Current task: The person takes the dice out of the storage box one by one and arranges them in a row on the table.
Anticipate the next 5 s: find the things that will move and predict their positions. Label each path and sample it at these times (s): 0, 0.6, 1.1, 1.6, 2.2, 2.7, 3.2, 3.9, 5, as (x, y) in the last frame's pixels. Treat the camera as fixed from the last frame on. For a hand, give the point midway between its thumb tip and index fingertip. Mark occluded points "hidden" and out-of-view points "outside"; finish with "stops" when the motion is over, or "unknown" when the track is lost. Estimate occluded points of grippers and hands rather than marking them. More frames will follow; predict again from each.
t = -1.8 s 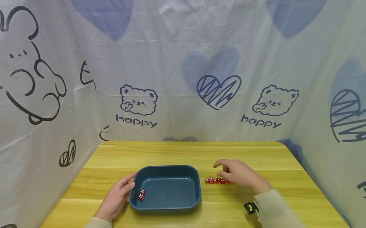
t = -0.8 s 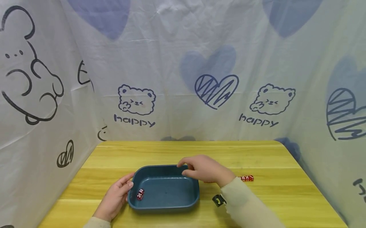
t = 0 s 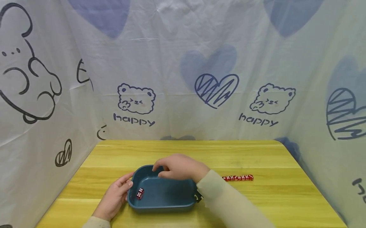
red die with white pips: (141, 191) (141, 191) (141, 191) (144, 190) (146, 190) (150, 181) (159, 172) (177, 166) (202, 163)
right hand: (156, 171) (144, 182) (143, 190) (145, 189) (147, 188) (149, 179) (159, 170) (174, 164) (198, 161)

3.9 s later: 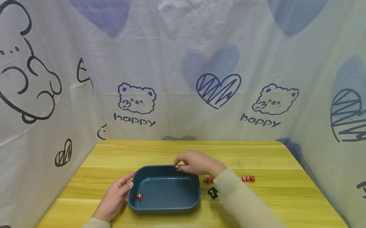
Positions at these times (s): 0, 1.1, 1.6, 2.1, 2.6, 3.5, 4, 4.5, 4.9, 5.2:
red die with white pips: (177, 167) (203, 164) (219, 167) (236, 170) (253, 173) (256, 178) (256, 179) hidden hidden hidden
right hand: (175, 165) (200, 162) (215, 163) (231, 166) (247, 169) (249, 174) (249, 175) (246, 172) (239, 170) (234, 170)

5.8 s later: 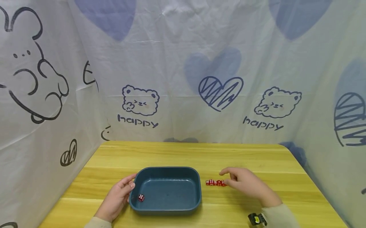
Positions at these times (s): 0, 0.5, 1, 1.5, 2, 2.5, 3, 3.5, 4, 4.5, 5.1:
red die with white pips: (141, 198) (141, 198) (141, 198) (141, 198) (141, 198) (141, 198) (141, 198) (143, 203) (144, 206) (145, 202) (157, 182)
right hand: (218, 175) (205, 174) (188, 175) (171, 172) (155, 175) (147, 186) (144, 193) (146, 197) (145, 202) (146, 198) (158, 179)

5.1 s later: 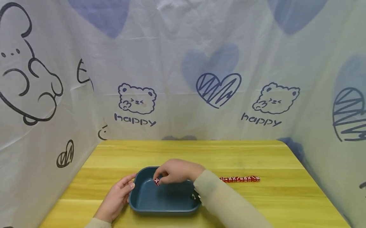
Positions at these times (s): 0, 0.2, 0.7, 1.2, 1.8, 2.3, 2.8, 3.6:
red die with white pips: (157, 182) (160, 175) (174, 169) (193, 166) (243, 168) (261, 173) (262, 178) (262, 179)
right hand: (157, 178) (160, 172) (173, 166) (191, 163) (237, 165) (253, 169) (255, 174) (253, 176)

